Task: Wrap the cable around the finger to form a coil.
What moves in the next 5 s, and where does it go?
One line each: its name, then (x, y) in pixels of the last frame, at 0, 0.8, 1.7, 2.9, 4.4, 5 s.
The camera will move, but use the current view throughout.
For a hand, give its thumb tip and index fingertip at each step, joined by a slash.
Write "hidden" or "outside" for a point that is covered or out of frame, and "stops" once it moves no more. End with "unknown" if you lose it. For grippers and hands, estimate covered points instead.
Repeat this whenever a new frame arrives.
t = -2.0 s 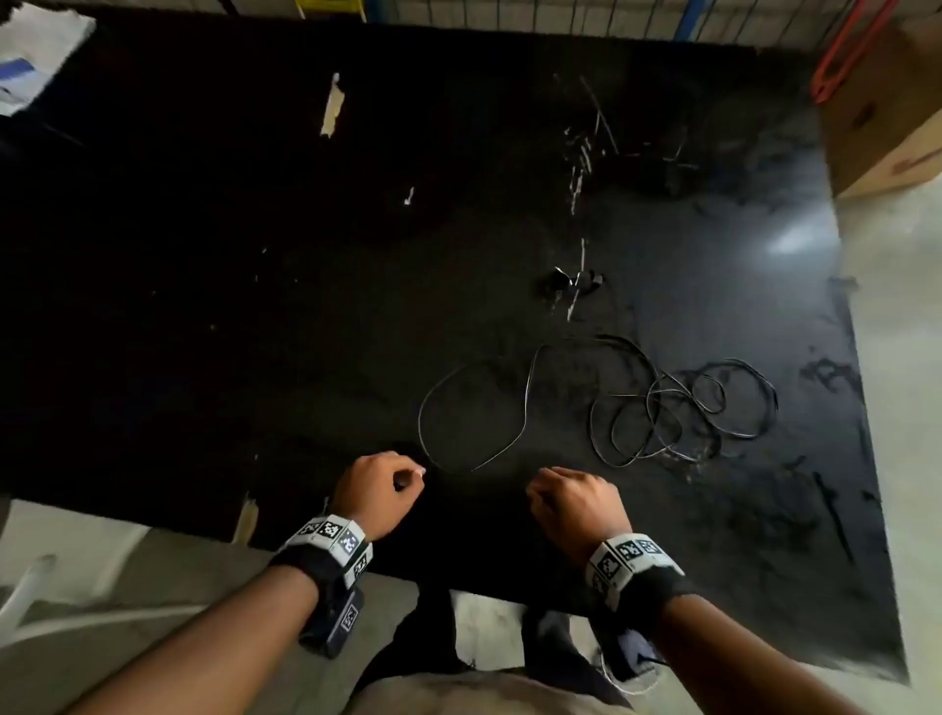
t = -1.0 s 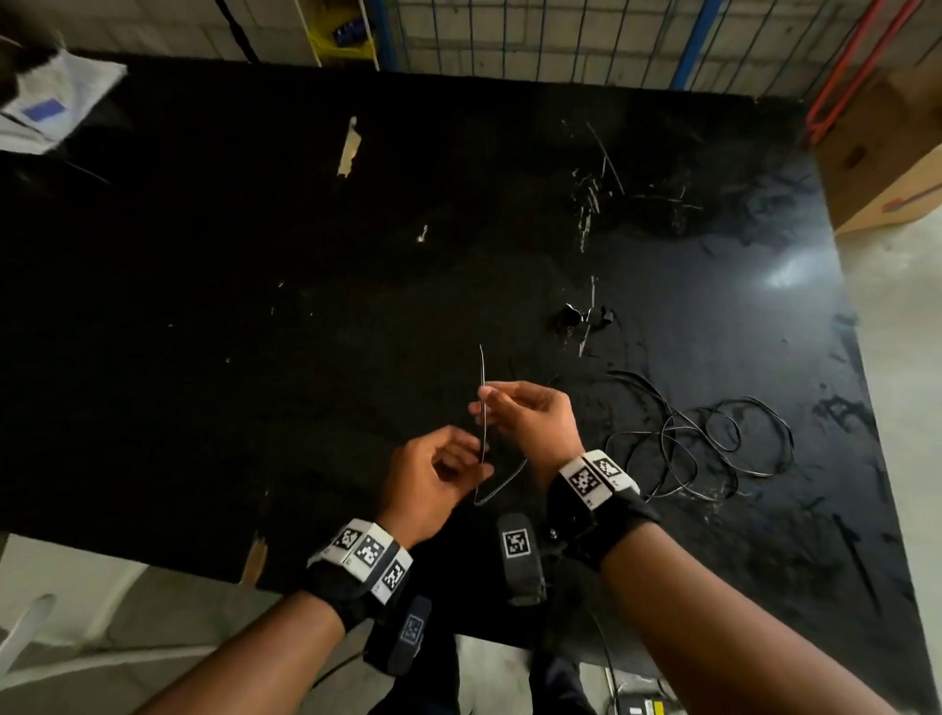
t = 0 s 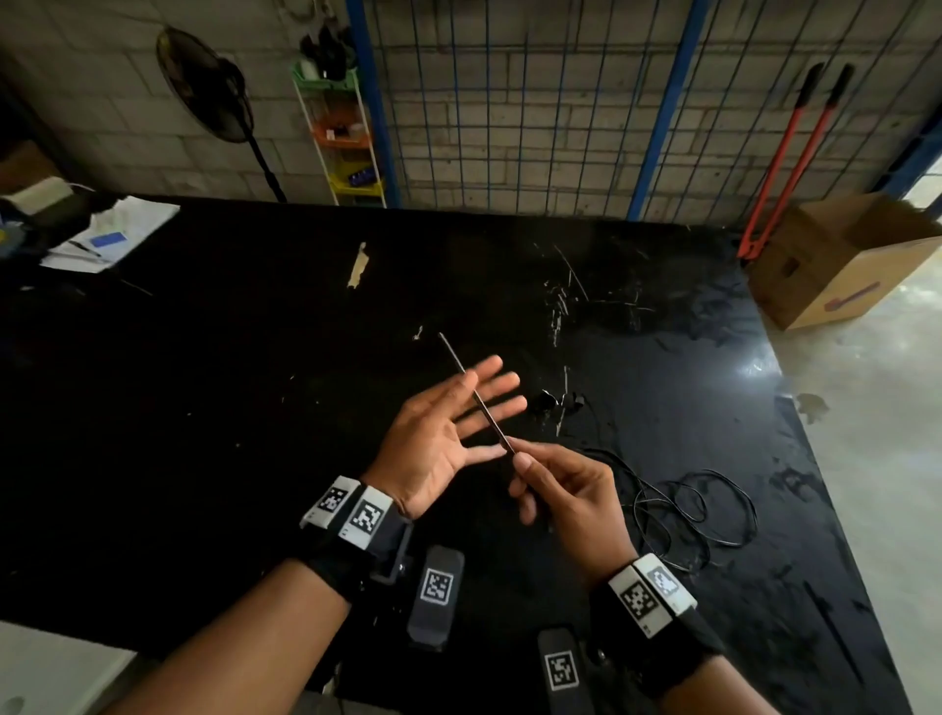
thin black cable: (662, 509) (656, 484) (512, 427) (483, 404) (487, 428) (520, 489)
left hand: (471, 381)/(497, 367) (434, 325)/(483, 310) (458, 343)/(494, 331) (460, 321)/(512, 314) (485, 363)/(541, 365) (529, 455)/(560, 469)
right hand: (524, 460)/(506, 444) (565, 468)/(559, 467) (539, 455)/(521, 434) (572, 427)/(566, 444) (564, 457)/(569, 477) (549, 418)/(565, 433)

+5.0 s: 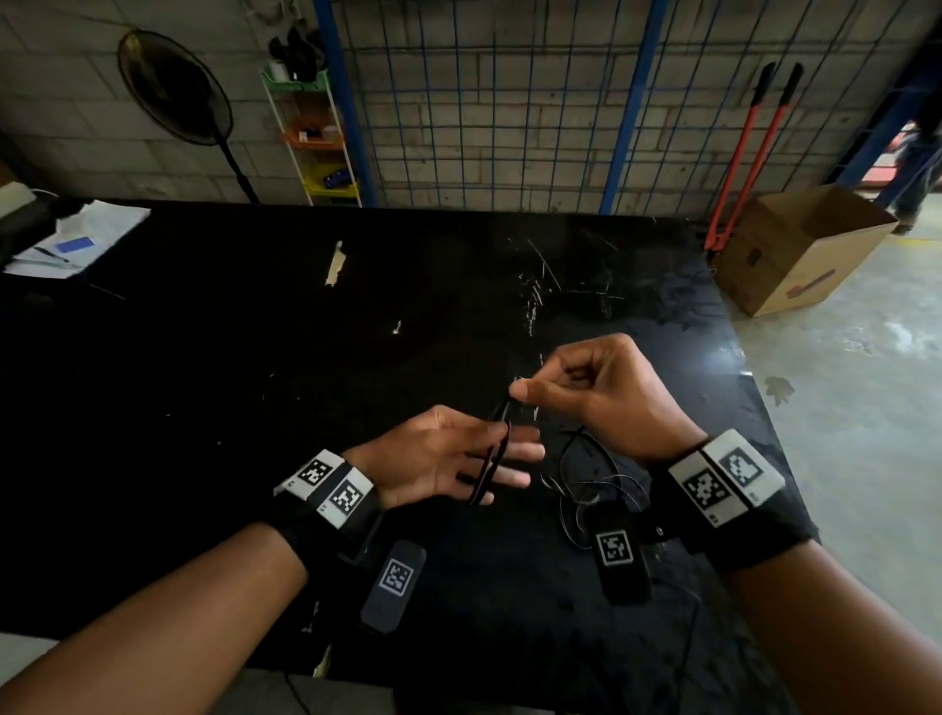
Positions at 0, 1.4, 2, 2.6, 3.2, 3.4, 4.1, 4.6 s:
thin black cable: (493, 457) (483, 472) (459, 366) (444, 331) (407, 310) (392, 302) (478, 467) (445, 400)
left hand: (499, 423)/(530, 436) (500, 433)/(532, 443) (449, 330)/(484, 325) (428, 299)/(456, 284) (378, 263)/(428, 242) (357, 260)/(405, 237) (485, 422)/(524, 429) (429, 359)/(467, 355)
right hand: (515, 384)/(530, 399) (513, 365)/(545, 381) (521, 429)/(493, 412) (525, 442)/(484, 455) (533, 430)/(530, 460) (527, 447)/(514, 454) (541, 339)/(546, 359) (491, 414)/(473, 417)

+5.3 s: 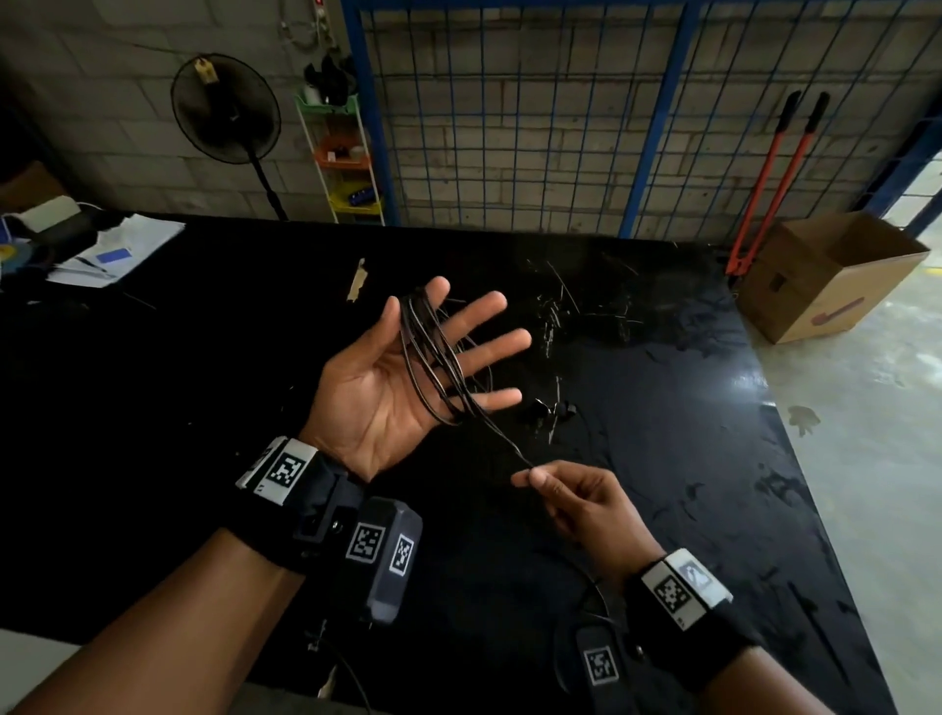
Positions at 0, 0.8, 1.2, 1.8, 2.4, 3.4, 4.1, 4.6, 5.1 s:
thin black cable: (442, 361) (493, 463) (466, 394) (458, 395) (492, 447) (443, 367) (500, 480) (470, 406) (475, 406)
left hand: (422, 311)/(475, 301) (490, 431)/(517, 438) (443, 352)/(481, 348) (456, 346)/(508, 346) (489, 425)/(512, 431) (417, 324)/(464, 310) (504, 437)/(537, 446) (456, 373)/(486, 366) (470, 390)/(487, 396)
right hand: (536, 471)/(516, 481) (517, 402)/(528, 424) (518, 447)/(497, 448) (528, 444)/(524, 459) (515, 400)/(518, 420) (513, 472)/(497, 472) (511, 390)/(531, 409) (505, 428)/(493, 428) (548, 408)/(530, 399)

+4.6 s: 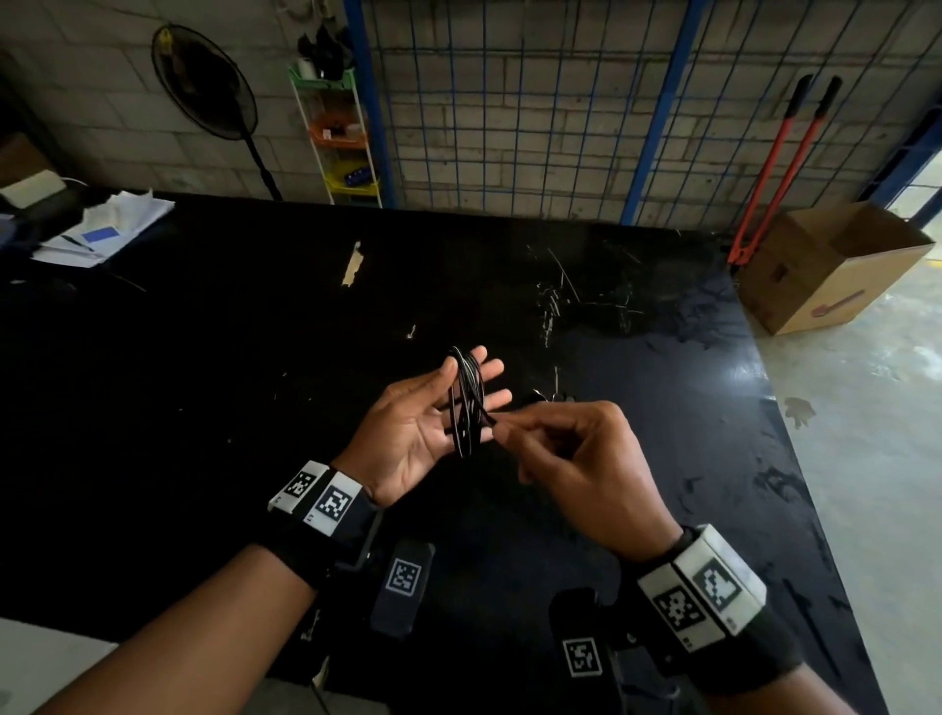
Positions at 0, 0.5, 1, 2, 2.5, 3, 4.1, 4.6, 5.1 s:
thin black cable: (467, 401) (472, 401) (470, 391) (493, 469) (473, 411) (452, 377) (462, 432) (475, 446) (484, 468)
left hand: (453, 365)/(484, 358) (467, 384)/(484, 390) (448, 352)/(485, 346) (488, 435)/(521, 439) (449, 372)/(482, 360) (409, 344)/(456, 321) (453, 380)/(501, 373) (461, 403)/(513, 400) (460, 397)/(503, 436)
right hand: (504, 426)/(491, 426) (549, 406)/(531, 396) (515, 473)/(496, 460) (510, 397)/(528, 412) (507, 441)/(492, 421) (502, 445)/(505, 439) (529, 439)/(514, 446) (535, 483)/(509, 454) (535, 458)/(535, 440)

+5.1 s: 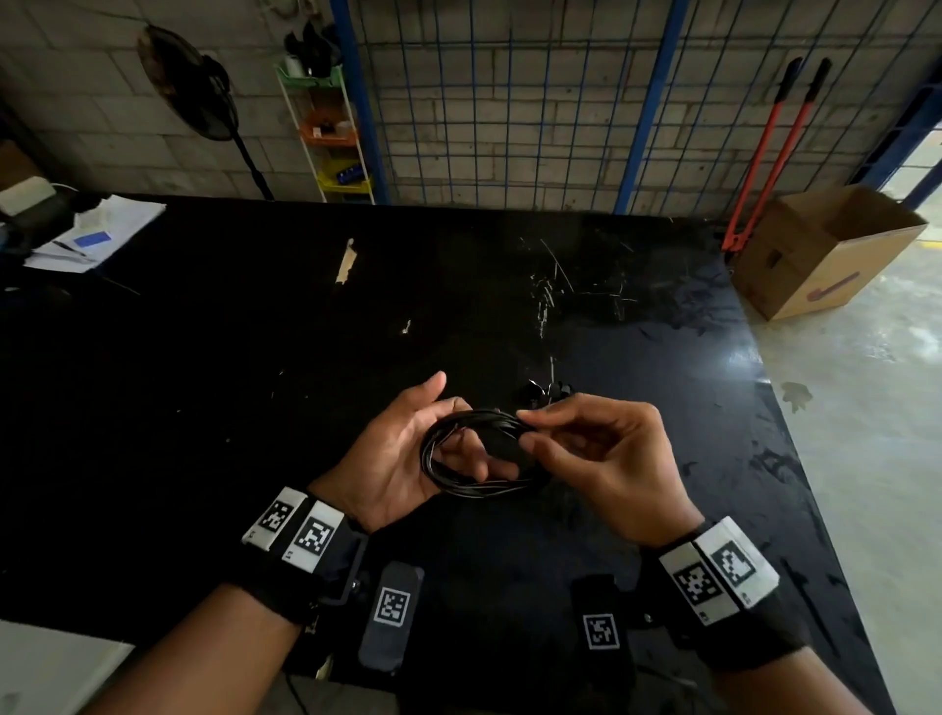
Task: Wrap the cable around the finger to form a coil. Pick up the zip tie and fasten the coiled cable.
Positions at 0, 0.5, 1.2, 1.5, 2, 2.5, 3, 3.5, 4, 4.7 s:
thin black cable: (477, 453) (497, 462) (501, 460) (498, 452) (475, 427) (477, 424) (498, 406) (518, 408) (526, 422) (518, 433)
small black cable tie: (559, 389) (559, 389) (559, 389) (559, 389) (563, 387) (600, 385) (544, 415) (533, 419) (549, 433) (550, 433)
left hand: (450, 383)/(495, 422) (503, 420)/(508, 424) (498, 425)/(510, 421) (489, 421)/(501, 419) (463, 404)/(472, 401) (464, 402)/(472, 398) (483, 392)/(488, 385) (517, 403)/(522, 395) (529, 415)/(521, 389) (506, 413)/(513, 407)
right hand: (527, 442)/(526, 424) (527, 446)/(523, 433) (530, 446)/(531, 421) (542, 420)/(533, 405) (559, 394)/(568, 372) (591, 387)/(592, 386) (549, 424)/(563, 423) (535, 420)/(548, 419) (541, 427)/(555, 416) (546, 447)/(546, 426)

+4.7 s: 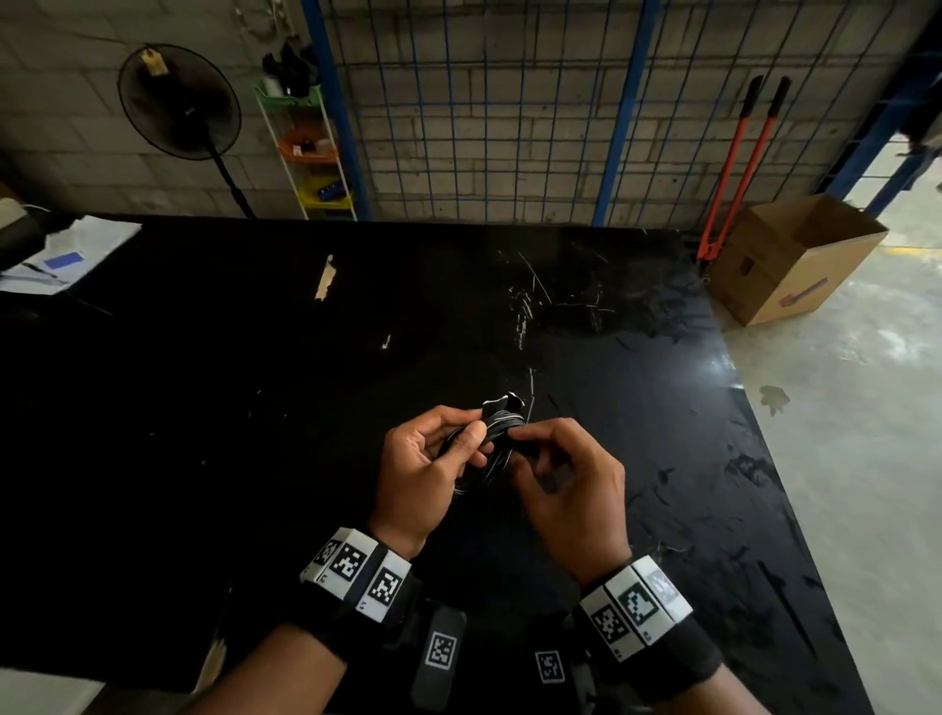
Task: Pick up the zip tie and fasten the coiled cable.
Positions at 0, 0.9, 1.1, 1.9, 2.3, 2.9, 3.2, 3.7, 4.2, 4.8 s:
thin black cable: (489, 447) (492, 480) (496, 482) (491, 405) (492, 405) (493, 452) (494, 489) (446, 463) (430, 468) (460, 442)
small black cable tie: (520, 445) (515, 455) (526, 459) (461, 360) (442, 419) (465, 498) (489, 537) (451, 496) (434, 496) (457, 482)
small black cable tie: (509, 402) (509, 402) (509, 402) (509, 402) (509, 402) (509, 402) (509, 402) (509, 402) (510, 401) (527, 428)
left hand: (476, 427)/(483, 421) (493, 458)/(501, 454) (499, 461)/(507, 460) (450, 393)/(463, 382) (431, 401)/(461, 384) (481, 430)/(486, 415) (487, 459)/(497, 452) (434, 437)/(442, 434) (417, 444)/(424, 440) (447, 419)/(449, 409)
right hand: (516, 460)/(515, 439) (526, 464)/(529, 451) (529, 468)/(543, 445) (495, 449)/(492, 425) (525, 404)/(511, 388) (531, 446)/(532, 426) (523, 460)/(520, 449) (518, 417)/(518, 414) (507, 395)/(506, 404) (536, 433)/(529, 413)

